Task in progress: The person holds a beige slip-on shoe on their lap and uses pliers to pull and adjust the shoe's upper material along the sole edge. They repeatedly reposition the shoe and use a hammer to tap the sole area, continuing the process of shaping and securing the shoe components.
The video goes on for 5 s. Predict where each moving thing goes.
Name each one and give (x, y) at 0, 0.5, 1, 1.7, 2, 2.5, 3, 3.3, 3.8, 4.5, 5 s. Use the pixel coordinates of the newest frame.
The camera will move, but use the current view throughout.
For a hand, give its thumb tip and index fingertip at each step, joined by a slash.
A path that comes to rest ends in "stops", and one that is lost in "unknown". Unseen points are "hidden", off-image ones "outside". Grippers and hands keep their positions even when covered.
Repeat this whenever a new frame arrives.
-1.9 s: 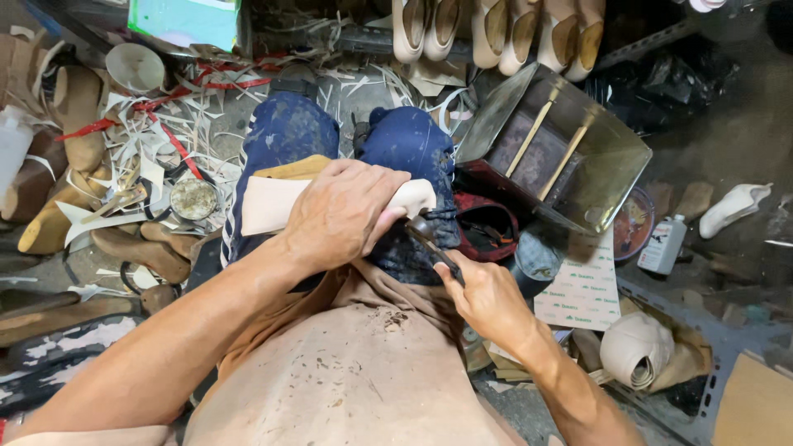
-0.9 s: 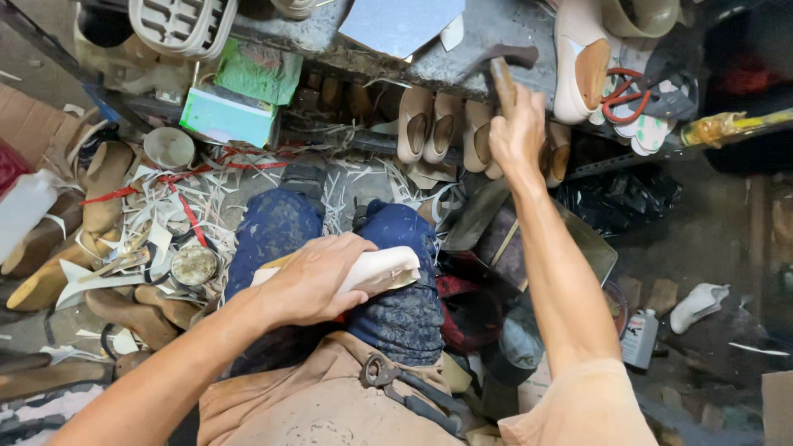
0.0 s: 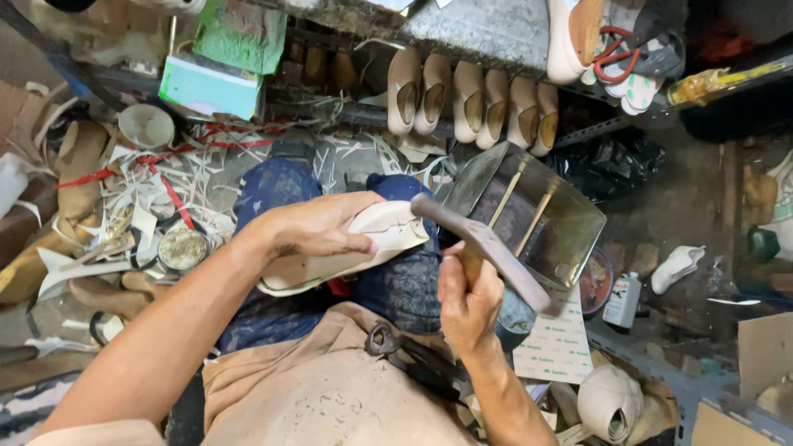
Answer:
beige slip-on shoe on a wooden last: (347, 245) (346, 248) (342, 241) (334, 242) (333, 243) (337, 251) (350, 283) (343, 241) (342, 239) (325, 224) (332, 228)
cobbler's hammer with wooden handle: (476, 258) (461, 260) (487, 272) (425, 276) (438, 274) (478, 254) (500, 274) (500, 290) (442, 278) (507, 41) (508, 49)
left hand: (380, 250)/(390, 216) (383, 250)/(392, 218) (375, 262)/(395, 221) (398, 242)/(366, 221) (396, 247)/(368, 219) (394, 257)/(377, 232) (349, 313)/(345, 286) (350, 265)/(341, 242) (352, 262)/(342, 242) (303, 241)/(314, 199) (283, 200)/(337, 188)
right hand: (448, 255)/(441, 259) (439, 264)/(433, 264) (463, 265)/(456, 276) (412, 268)/(416, 253) (421, 269)/(430, 255) (463, 249)/(461, 261) (486, 273)/(483, 276) (482, 284)/(472, 287) (435, 269)/(435, 263) (497, 46)/(510, 27) (503, 168)/(496, 146)

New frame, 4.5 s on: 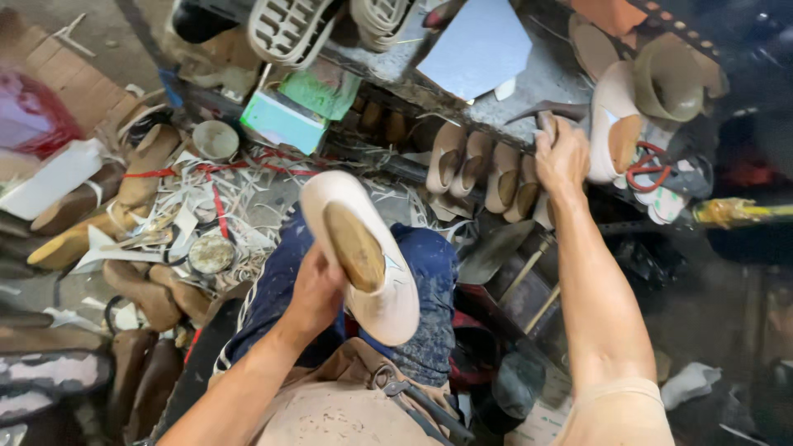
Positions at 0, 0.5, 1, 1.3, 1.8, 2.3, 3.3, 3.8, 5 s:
beige slip-on shoe on a wooden last: (362, 256) (364, 261) (371, 311) (378, 311) (387, 292) (386, 301) (383, 269) (397, 307) (396, 321)
dark metal lasting pliers: (415, 400) (415, 400) (414, 411) (458, 372) (447, 289) (444, 288) (405, 366) (442, 419) (421, 426)
cobbler's hammer with wooden handle: (549, 129) (562, 180) stops
left hand: (339, 268)/(354, 232) (327, 227)/(375, 225) (342, 266)/(397, 279) (351, 341)/(351, 345) (385, 287)/(394, 263) (401, 280)/(392, 274) (378, 297)/(380, 253) (384, 362)/(394, 319) (388, 368)/(403, 328)
right hand: (539, 131)/(553, 118) (530, 239)/(527, 218) (435, 403)/(432, 395) (459, 353)/(439, 348) (417, 283)/(429, 282) (408, 288)/(423, 278) (390, 395)/(358, 356) (423, 445)/outside outside

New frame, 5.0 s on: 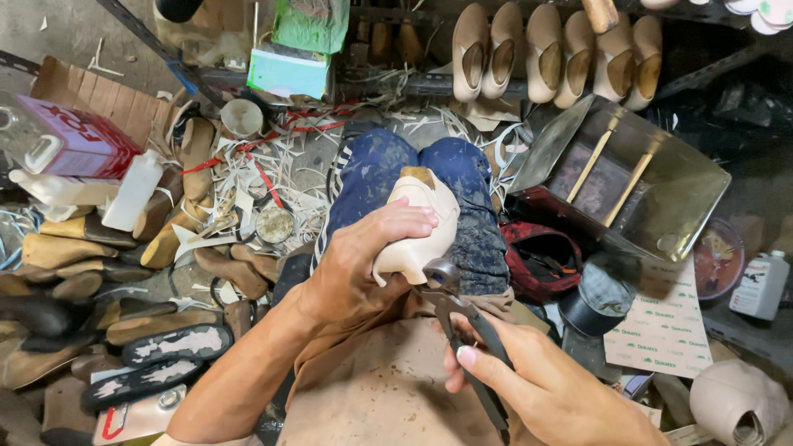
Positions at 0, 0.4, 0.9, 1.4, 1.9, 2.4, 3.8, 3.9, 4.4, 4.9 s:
beige slip-on shoe on a wooden last: (416, 225) (414, 224) (408, 206) (402, 201) (402, 198) (401, 194) (411, 189) (407, 187) (411, 192) (410, 195)
dark metal lasting pliers: (461, 320) (469, 319) (443, 290) (440, 272) (438, 264) (433, 264) (433, 250) (450, 250) (471, 302) (427, 254)
left hand: (422, 275)/(428, 231) (420, 273)/(427, 231) (412, 244)/(411, 201) (399, 241)/(397, 197) (403, 237)/(397, 193) (400, 235)/(392, 188) (381, 213)/(385, 181) (378, 207)/(379, 174) (378, 204)/(386, 174) (380, 212)/(389, 179)
right hand: (461, 351)/(452, 369) (463, 344)/(467, 374) (446, 313)/(426, 314) (440, 295)/(436, 286) (435, 282)/(436, 305) (432, 281)/(432, 299) (444, 272)/(438, 268) (476, 274)/(470, 246) (454, 315)/(443, 315) (439, 276)/(413, 266)

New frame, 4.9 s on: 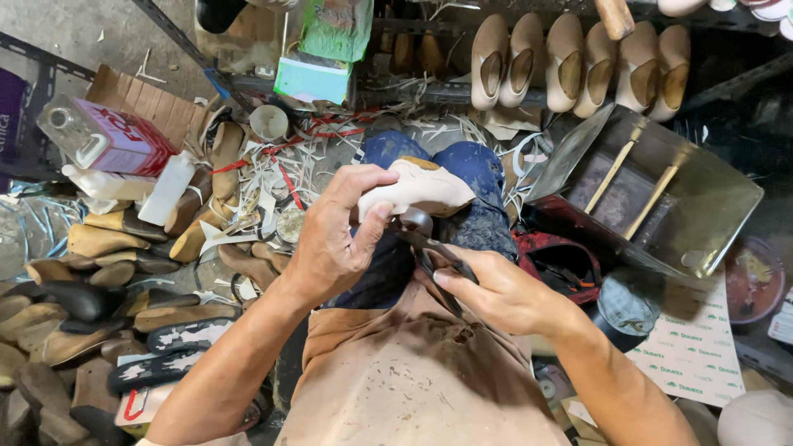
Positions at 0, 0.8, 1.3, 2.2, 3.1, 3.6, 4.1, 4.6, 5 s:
beige slip-on shoe on a wooden last: (414, 190) (415, 196) (424, 209) (410, 198) (417, 196) (416, 194) (411, 201) (408, 201) (418, 220)
dark metal lasting pliers: (432, 251) (433, 267) (459, 271) (439, 266) (438, 242) (431, 255) (423, 267) (446, 254) (485, 330)
left hand: (385, 205)/(395, 175) (392, 210)/(398, 170) (402, 241)/(405, 192) (387, 229)/(388, 192) (386, 205)/(393, 178) (387, 206)/(386, 181) (390, 225)/(383, 198) (391, 226)/(380, 198) (393, 210)/(389, 204)
right hand: (443, 272)/(419, 262) (439, 294)/(429, 256) (468, 303)/(487, 318) (448, 286)/(449, 268) (447, 259)/(452, 276) (430, 263)/(426, 267) (424, 278)/(423, 283) (442, 262)/(442, 262) (484, 349)/(490, 319)

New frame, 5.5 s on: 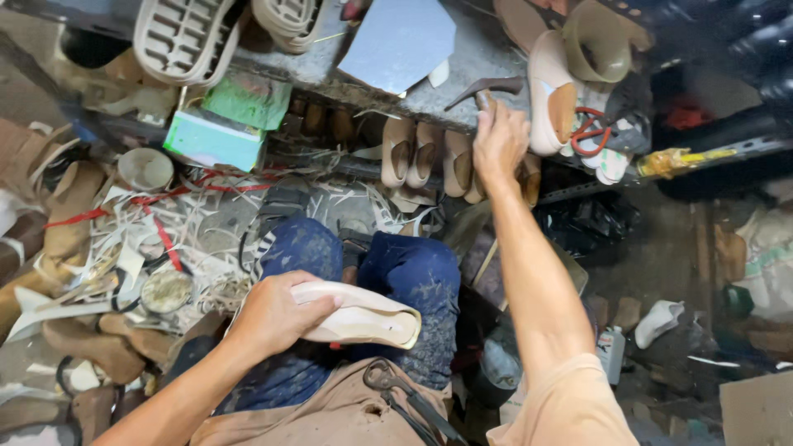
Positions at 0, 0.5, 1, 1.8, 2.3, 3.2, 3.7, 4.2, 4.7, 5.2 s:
beige slip-on shoe on a wooden last: (349, 315) (349, 308) (339, 307) (338, 312) (347, 295) (348, 292) stops
cobbler's hammer with wooden handle: (487, 107) (381, 322) (314, 333) (458, 350) (483, 357) (444, 305) (449, 299) (471, 332) (491, 347) (480, 331)
left hand: (336, 302)/(326, 287) (331, 319)/(330, 279) (323, 317)/(326, 285) (356, 323)/(337, 285) (375, 337)/(358, 301) (369, 323)/(354, 286) stops
right hand: (484, 112)/(499, 101) (404, 315)/(407, 306) (372, 325)/(372, 305) (465, 332)/(460, 337) (465, 349)/(463, 340) (412, 303)/(421, 302) (427, 295)/(433, 296) (451, 329)/(451, 334) (466, 334)/(456, 355) (461, 321)/(462, 328)

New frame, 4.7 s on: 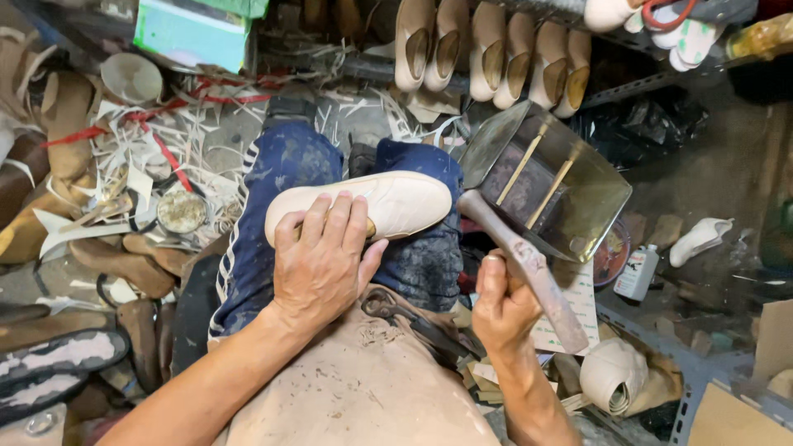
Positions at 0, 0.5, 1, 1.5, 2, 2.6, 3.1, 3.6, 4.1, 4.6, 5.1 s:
beige slip-on shoe on a wooden last: (359, 209) (359, 210) (358, 212) (350, 195) (350, 179) (339, 191) (343, 197) (346, 203) (349, 206) (347, 200) (363, 233)
dark metal lasting pliers: (414, 322) (414, 322) (414, 322) (414, 322) (414, 322) (414, 322) (418, 318) (448, 285) (449, 291) (451, 292) (450, 269)
cobbler's hammer with wooden handle: (515, 270) (501, 253) (480, 237) outside outside stops
left hand: (386, 239)/(363, 200) (383, 242)/(361, 203) (384, 245)/(362, 205) (352, 219)/(351, 189) (313, 149)/(361, 143) (280, 161)/(349, 152) (284, 168)/(364, 156) (290, 165)/(369, 153) (295, 169)/(372, 158) (298, 169)/(369, 161) (338, 272)/(318, 208)
right hand: (486, 255)/(474, 278) (481, 242)/(483, 249) (458, 232)/(455, 226) outside (452, 152)/(437, 150) (448, 207)/(446, 194) (436, 318)/(434, 309) (443, 279)/(429, 282) (446, 279)/(430, 286) (447, 282)/(431, 287) (442, 279)/(442, 311)

